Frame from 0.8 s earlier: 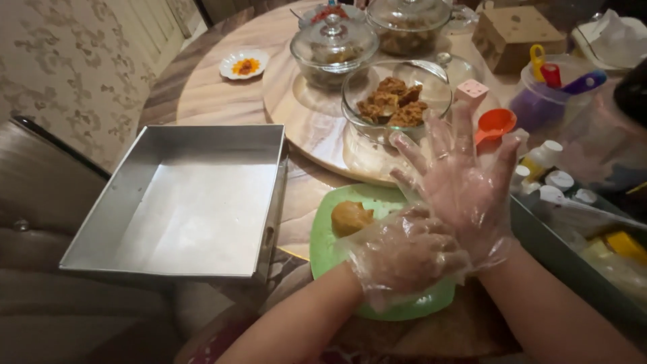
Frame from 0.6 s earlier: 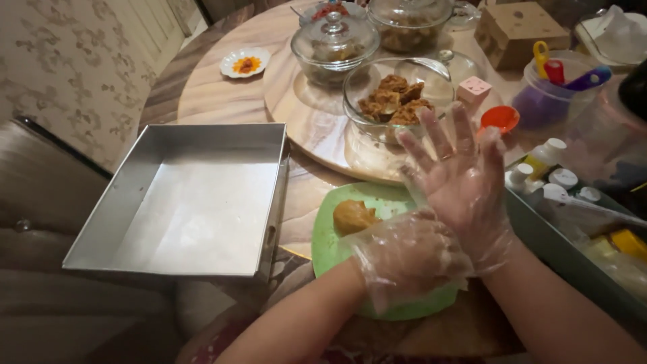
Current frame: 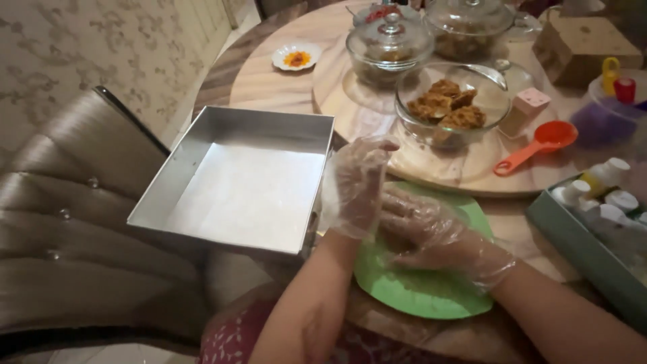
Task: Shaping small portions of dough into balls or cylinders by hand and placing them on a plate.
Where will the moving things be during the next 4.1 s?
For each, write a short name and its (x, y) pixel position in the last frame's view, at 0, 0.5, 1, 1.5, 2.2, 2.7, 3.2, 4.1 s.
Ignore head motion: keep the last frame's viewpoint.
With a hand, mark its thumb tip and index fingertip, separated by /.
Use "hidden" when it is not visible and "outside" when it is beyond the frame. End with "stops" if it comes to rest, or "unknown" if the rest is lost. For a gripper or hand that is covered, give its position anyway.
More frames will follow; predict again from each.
lump of brown dough: (400, 233) (406, 221) (408, 225) (404, 225) (407, 227) (406, 226) (415, 217) (412, 220)
left hand: (378, 154)/(391, 168) (399, 153)/(399, 167) (390, 142)/(394, 161) (355, 137)/(378, 150) (353, 139)/(377, 152) (392, 155)/(390, 162) (391, 163)/(392, 174) (392, 156)/(388, 161)
right hand: (385, 266)/(359, 210) (381, 242)/(376, 212) (394, 230)/(405, 235) (381, 241)/(378, 195) (384, 248)/(392, 223) (385, 248)/(400, 233) (421, 196)/(399, 204) (383, 236)/(393, 224)

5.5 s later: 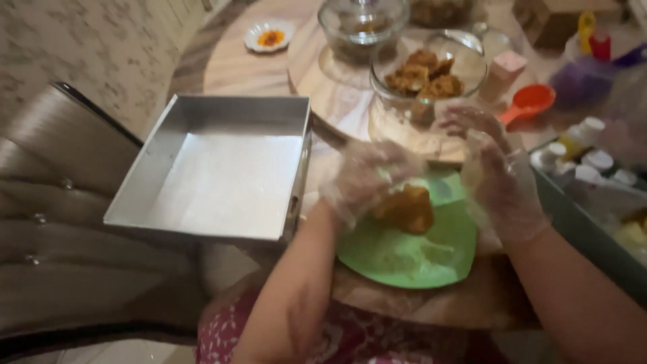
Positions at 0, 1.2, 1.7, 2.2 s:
lump of brown dough: (406, 209) (412, 204) (413, 228) (409, 219)
left hand: (414, 171)/(414, 165) (448, 216)/(440, 189) (438, 232)/(415, 206) (432, 234)/(404, 196)
right hand: (482, 142)/(453, 117) (457, 142)/(430, 137) (479, 147)/(451, 131) outside

